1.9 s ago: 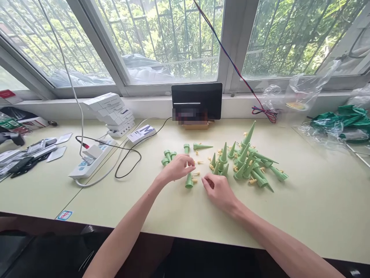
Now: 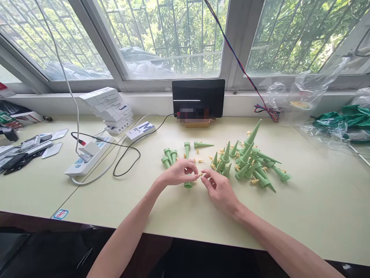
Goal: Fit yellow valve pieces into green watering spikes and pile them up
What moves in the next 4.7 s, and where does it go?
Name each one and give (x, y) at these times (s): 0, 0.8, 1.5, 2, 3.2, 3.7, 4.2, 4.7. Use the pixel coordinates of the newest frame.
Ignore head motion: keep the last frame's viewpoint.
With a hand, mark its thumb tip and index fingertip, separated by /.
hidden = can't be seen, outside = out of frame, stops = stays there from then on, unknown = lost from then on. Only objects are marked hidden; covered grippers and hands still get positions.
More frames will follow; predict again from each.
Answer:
green watering spike: (188, 185) (188, 185) (188, 185) (188, 185) (192, 168) (192, 162) (195, 167) (196, 167)
left hand: (200, 177)/(198, 180) (202, 174)/(200, 178) (203, 172)/(199, 177) (192, 165)/(190, 173) (189, 176)/(192, 167) (191, 173)/(192, 166) (194, 176)/(195, 172) (194, 178)/(196, 171)

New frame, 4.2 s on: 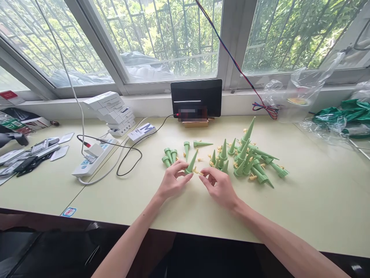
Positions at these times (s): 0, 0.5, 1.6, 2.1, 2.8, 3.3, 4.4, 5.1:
right hand: (201, 176)/(200, 176) (203, 176)/(201, 175) (203, 176)/(201, 175) (202, 176)/(201, 176) (203, 176)/(200, 175) (202, 175)/(201, 176) (203, 173)/(202, 182) (202, 175)/(202, 183)

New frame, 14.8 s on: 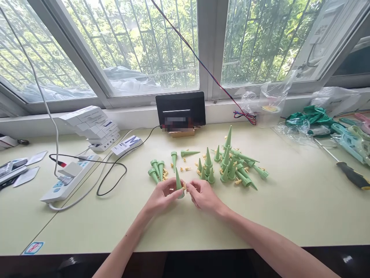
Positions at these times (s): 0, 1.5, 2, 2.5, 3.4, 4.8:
green watering spike: (179, 185) (188, 135) (205, 141) (207, 146) stops
small yellow valve piece: (185, 186) (194, 130) hidden hidden hidden hidden
left hand: (184, 190)/(187, 186) (194, 130)/(190, 131) (210, 134)/(208, 140) (214, 141)/(209, 145) (213, 142)/(209, 146) (215, 143)/(208, 149)
right hand: (186, 183)/(190, 194) (184, 188)/(190, 199) (186, 190)/(191, 200) stops

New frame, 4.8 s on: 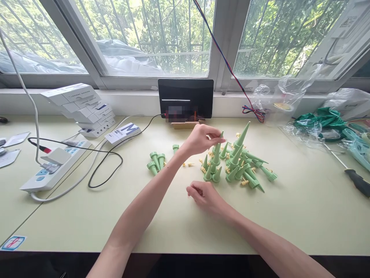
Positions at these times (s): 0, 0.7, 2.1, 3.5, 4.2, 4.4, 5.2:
left hand: (227, 140)/(217, 145) (227, 141)/(218, 147) (225, 143)/(220, 148) (220, 144)/(219, 148) (197, 142)/(196, 143) (181, 154)/(180, 158) (178, 161)/(178, 157)

